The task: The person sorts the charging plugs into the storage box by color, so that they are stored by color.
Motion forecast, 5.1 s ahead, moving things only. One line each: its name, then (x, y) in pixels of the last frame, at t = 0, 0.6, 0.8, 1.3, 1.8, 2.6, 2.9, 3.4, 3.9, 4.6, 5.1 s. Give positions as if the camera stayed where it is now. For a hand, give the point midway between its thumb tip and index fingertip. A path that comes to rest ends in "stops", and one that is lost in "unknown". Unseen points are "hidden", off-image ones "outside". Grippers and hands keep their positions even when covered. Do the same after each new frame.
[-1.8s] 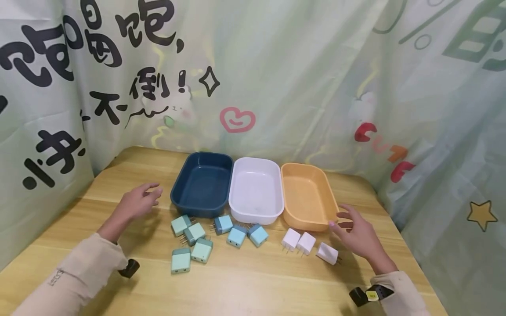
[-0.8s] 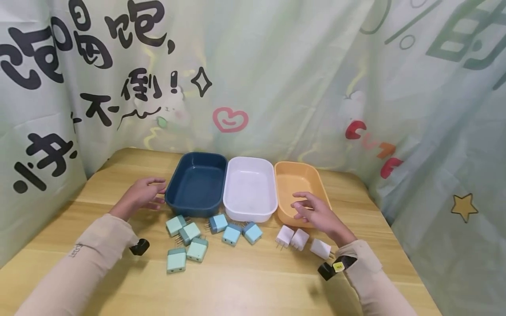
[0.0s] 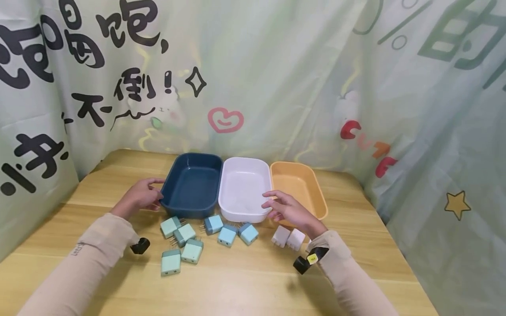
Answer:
mint green charging plug: (192, 251) (192, 251) (192, 251) (192, 251) (192, 251) (192, 251) (192, 251) (191, 251) (192, 250) (196, 246) (195, 234)
right hand: (270, 200) (256, 203) (250, 203) (235, 212) (221, 221) (205, 240) (199, 245) (196, 255) (196, 253) (198, 247) (199, 237)

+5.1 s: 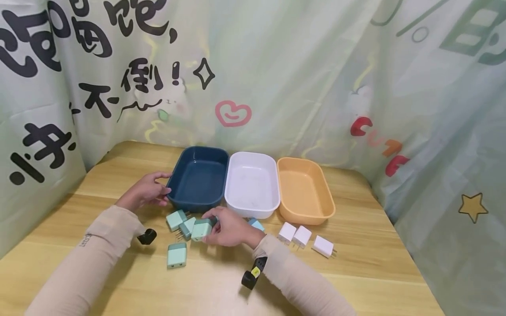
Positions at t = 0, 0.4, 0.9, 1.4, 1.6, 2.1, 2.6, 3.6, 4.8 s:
mint green charging plug: (202, 229) (200, 221) (199, 214) (199, 206) (200, 203) (201, 194) (203, 187) (205, 176) (202, 179)
right hand: (206, 232) (205, 225) (205, 218) (205, 209) (205, 207) (207, 196) (208, 189) (211, 179) (210, 178)

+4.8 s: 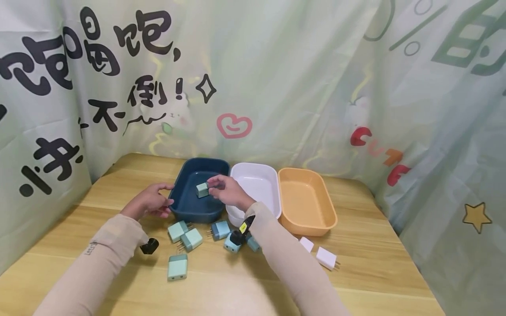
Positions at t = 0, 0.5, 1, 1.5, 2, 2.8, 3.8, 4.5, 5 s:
mint green charging plug: (191, 239) (191, 239) (191, 239) (191, 239) (191, 239) (190, 243) (193, 235) (189, 218) (192, 208)
right hand: (211, 187) (209, 199) (203, 218) (198, 233) (195, 238) (195, 245) (197, 237) (193, 221) (197, 210)

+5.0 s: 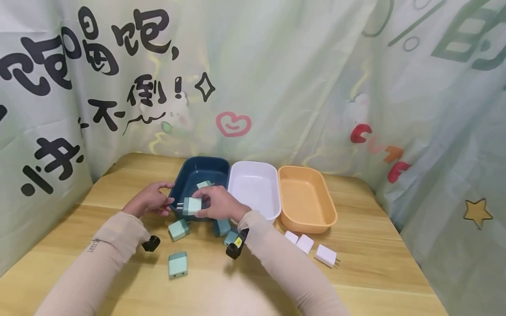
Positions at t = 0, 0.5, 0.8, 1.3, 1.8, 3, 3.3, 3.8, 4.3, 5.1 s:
mint green charging plug: (192, 206) (198, 198) (201, 196) (202, 204) stops
mint green charging plug: (178, 265) (178, 265) (178, 265) (178, 265) (178, 265) (178, 265) (178, 263) (178, 263) (178, 263) (182, 239)
right hand: (196, 208) (202, 200) (205, 199) (207, 196) (205, 204) (180, 257) (180, 263) (179, 268) (180, 267) (184, 241)

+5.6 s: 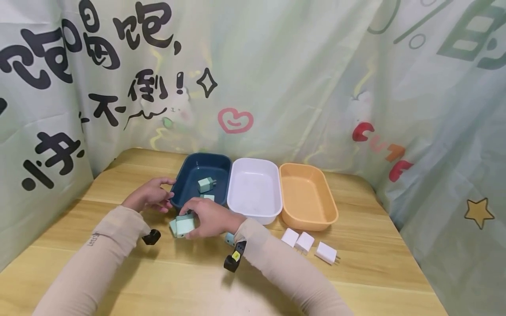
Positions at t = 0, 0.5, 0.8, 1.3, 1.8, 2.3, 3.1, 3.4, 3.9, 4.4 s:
mint green charging plug: (185, 225) (187, 210) (189, 204) (189, 193) (190, 187) (191, 185) (187, 198) stops
right hand: (186, 227) (188, 213) (190, 205) (190, 194) (191, 188) (192, 186) (193, 183) (191, 189) (188, 205) (181, 225)

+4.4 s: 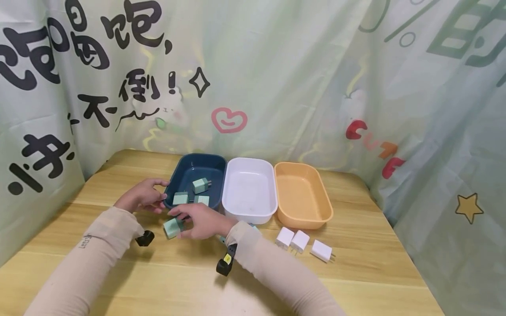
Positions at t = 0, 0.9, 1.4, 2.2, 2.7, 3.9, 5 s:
mint green charging plug: (173, 227) (174, 232) (178, 238) (181, 237) (178, 235) (180, 206) (192, 190)
right hand: (175, 227) (175, 239) (180, 239) (181, 241) (179, 240) (180, 209) (193, 194)

